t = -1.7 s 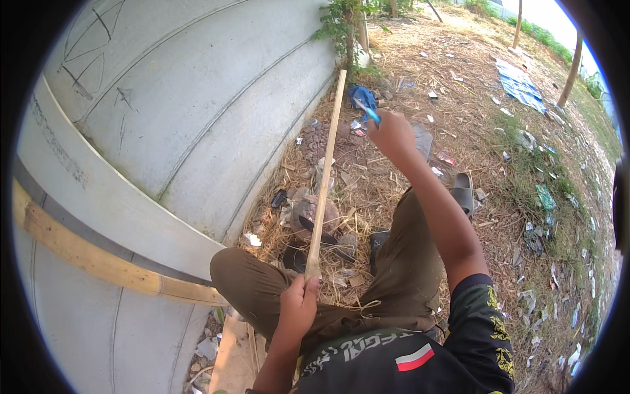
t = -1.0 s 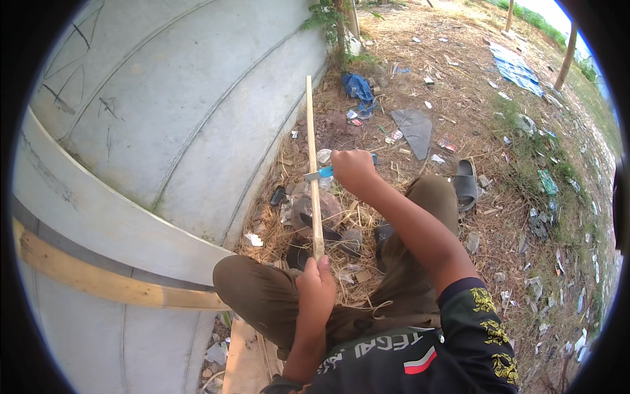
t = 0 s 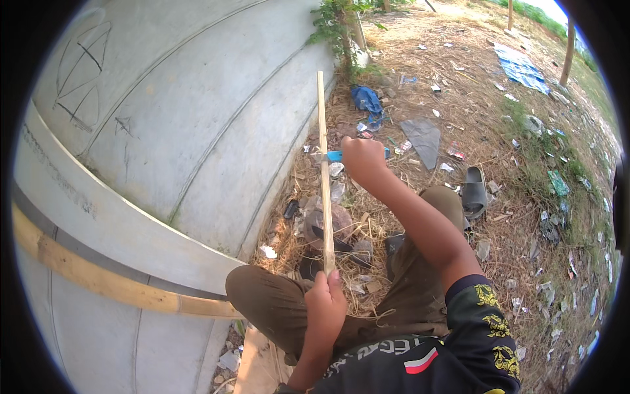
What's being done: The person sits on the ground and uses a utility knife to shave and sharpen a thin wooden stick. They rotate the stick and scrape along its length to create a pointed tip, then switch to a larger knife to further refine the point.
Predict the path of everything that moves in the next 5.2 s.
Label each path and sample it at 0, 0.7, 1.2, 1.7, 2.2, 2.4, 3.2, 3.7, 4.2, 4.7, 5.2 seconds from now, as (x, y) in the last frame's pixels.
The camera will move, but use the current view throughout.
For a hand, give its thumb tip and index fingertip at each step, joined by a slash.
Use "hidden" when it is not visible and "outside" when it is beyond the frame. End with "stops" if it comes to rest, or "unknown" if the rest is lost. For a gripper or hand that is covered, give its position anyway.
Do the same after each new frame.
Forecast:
thin bamboo stick: (325, 177) (343, 184) (342, 206) (328, 198) (315, 207) (318, 204) (340, 237) (328, 204) (352, 207) (328, 203) (343, 214)
blue utility knife: (337, 156) (355, 145) (411, 58) (351, 179) (325, 223) (330, 210) (402, 126) (339, 213) (369, 150) (338, 204) (360, 170)
left hand: (339, 275)/(336, 288) (348, 297)/(348, 310) (335, 332)/(342, 337) (326, 259)/(331, 266) (319, 260)/(318, 266) (321, 260)/(320, 265) (322, 331)/(324, 342) (327, 280)/(334, 296) (341, 300)/(341, 311) (324, 296)/(318, 288) (329, 301)/(328, 300)
right hand: (353, 151)/(356, 153) (369, 138)/(372, 139) (415, 75)/(417, 78) (345, 184)/(353, 186) (337, 217)/(340, 215) (339, 204)/(344, 204) (401, 135)/(403, 135) (351, 205)/(355, 205) (372, 160)/(374, 160) (350, 200)/(353, 201) (370, 175)/(370, 177)

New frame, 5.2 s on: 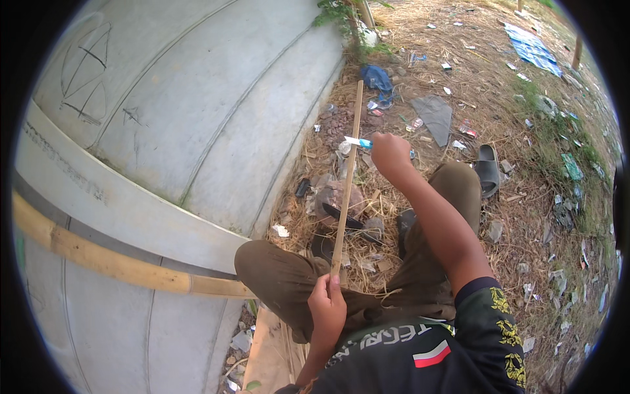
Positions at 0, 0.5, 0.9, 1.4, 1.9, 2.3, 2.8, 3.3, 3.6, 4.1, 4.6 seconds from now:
thin bamboo stick: (348, 187) (338, 173) (355, 189) (354, 184) (356, 175) (361, 171) (402, 172) (389, 176) (406, 182) (371, 162) (261, 156)
blue utility knife: (366, 144) (352, 156) (376, 121) (396, 65) (375, 186) (375, 141) (431, 61) (408, 135) (434, 65) (416, 163) (350, 209)
left hand: (334, 276)/(334, 275) (331, 273)/(333, 270) (334, 300)/(336, 297) (325, 318)/(329, 313) (336, 298)/(348, 310) (344, 298)/(356, 314) (356, 304)/(362, 321) (365, 307)/(363, 314) (370, 316)/(367, 316) (325, 271)/(327, 275) (266, 184)/(263, 180)
right hand: (377, 149)/(377, 151) (366, 147)/(369, 150) (388, 124)/(389, 126) (410, 75)/(410, 75) (372, 183)/(378, 182) (373, 144)/(380, 140) (424, 72)/(428, 78) (411, 139)/(415, 136) (442, 75)/(445, 78) (411, 123)/(416, 135) (332, 218)/(326, 224)

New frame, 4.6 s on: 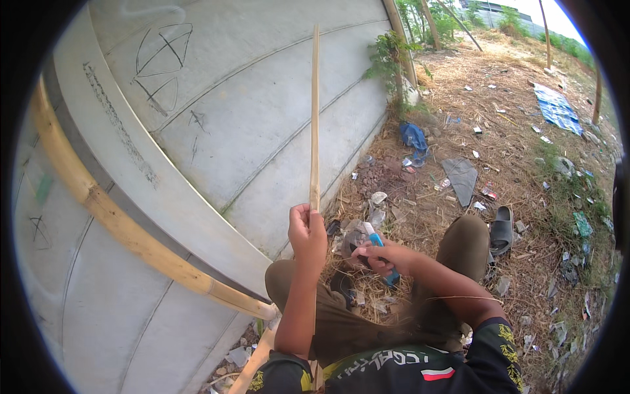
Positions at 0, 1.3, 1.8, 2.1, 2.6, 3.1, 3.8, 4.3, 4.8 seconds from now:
thin bamboo stick: (315, 187) (340, 247) (390, 257) (396, 260) (357, 247) (362, 244) (362, 244) (365, 240) (330, 243)
blue utility knife: (379, 245) (425, 202) (460, 202) (454, 202) (368, 261) (374, 223) (379, 221) (381, 210) (388, 257)
left hand: (314, 211)/(312, 207) (374, 222)/(372, 215) (354, 298)/(347, 290) (358, 304)/(357, 318) (357, 282)/(361, 293) (363, 283)/(366, 296) (365, 284)/(368, 297) (371, 282)/(373, 296) (335, 259)/(340, 271)
right hand: (363, 249)/(356, 255) (412, 193)/(414, 190) (452, 180)/(455, 185) (456, 176)/(453, 183) (371, 258)/(375, 256) (382, 219)/(384, 220) (379, 227)/(382, 224) (386, 221)/(390, 219) (392, 261)/(394, 258)

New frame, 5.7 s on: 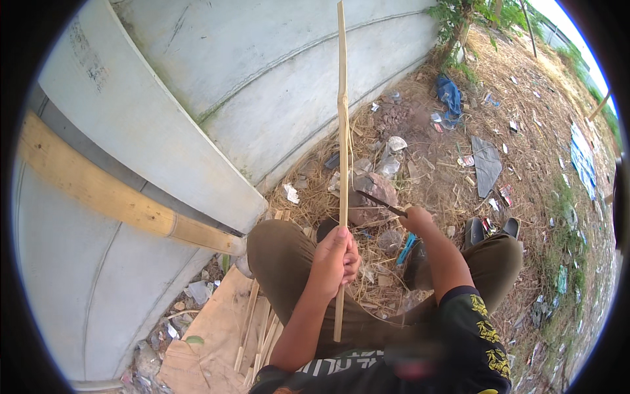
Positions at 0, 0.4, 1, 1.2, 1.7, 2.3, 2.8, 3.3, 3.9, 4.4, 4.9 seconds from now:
thin bamboo stick: (344, 177) (350, 206) (384, 212) (379, 210) (397, 227) (380, 212) (388, 183) (410, 170) (396, 209) (385, 186) (375, 218)
large black knife: (386, 206) (365, 163) (389, 144) (379, 140) (416, 132) (386, 157) (391, 141) (441, 111) (509, 137) (379, 188) (369, 191)
left hand: (344, 229)/(348, 248) (350, 231)/(352, 241) (367, 250)/(367, 263) (369, 255)/(367, 271) (365, 289)/(362, 307) (348, 275)/(343, 295) (370, 244)/(365, 263) (348, 282)/(337, 305) (334, 320)/(328, 333) (371, 233)/(364, 241) (363, 243)/(377, 245)
right hand: (403, 220)/(409, 221) (402, 199)/(410, 194) (409, 179)/(417, 171) (408, 179)/(414, 176) (433, 176)/(436, 175) (419, 180)/(426, 175) (419, 185)/(425, 183) (452, 160)/(458, 156) (486, 149)/(483, 160) (405, 221)/(414, 218) (399, 221)/(404, 217)

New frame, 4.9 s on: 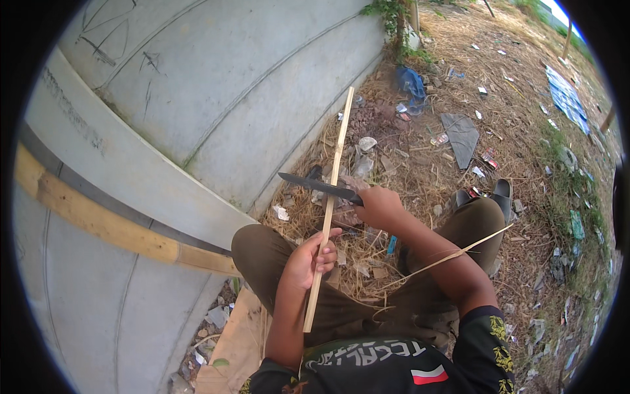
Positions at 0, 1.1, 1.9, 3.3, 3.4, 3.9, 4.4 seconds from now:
thin bamboo stick: (329, 209) (288, 146) (327, 156) (274, 259) (277, 271) (305, 282) (300, 266)
large black knife: (325, 188) (379, 115) (390, 124) (401, 179) (314, 229) (344, 222) (345, 214)
left hand: (322, 233)/(339, 232) (271, 139)/(281, 137) (223, 151)/(262, 118) (163, 350)/(195, 318) (176, 360)/(211, 327) (214, 391)/(248, 356) (192, 389)/(230, 353)
right hand: (360, 208)/(366, 204) (381, 156)/(386, 168) (385, 157)/(387, 172) (355, 264)/(359, 264) (342, 269)/(350, 276) (353, 258)/(363, 266) (357, 249)/(363, 259)

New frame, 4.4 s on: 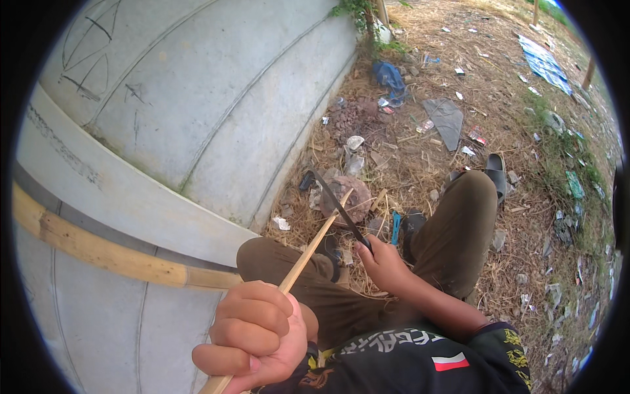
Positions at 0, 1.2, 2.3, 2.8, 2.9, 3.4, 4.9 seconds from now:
thin bamboo stick: (303, 261) (277, 257) (290, 249) (296, 243) (293, 248) (285, 248) (282, 238)
large black knife: (343, 212) (301, 217) (310, 207) (266, 225) (314, 202) (277, 225) (326, 178)
left hand: outside/(248, 356) (172, 365)/(205, 337) (161, 365)/(155, 338) (182, 371)/(198, 335) (176, 383)/(202, 356) (165, 377)/(193, 358) (144, 353)/(173, 337)
right hand: (360, 243)/(367, 253) (330, 254)/(346, 253) (327, 242)/(341, 243) (313, 252)/(329, 247) (326, 237)/(340, 237) (316, 254)/(333, 250) (341, 215)/(344, 231)

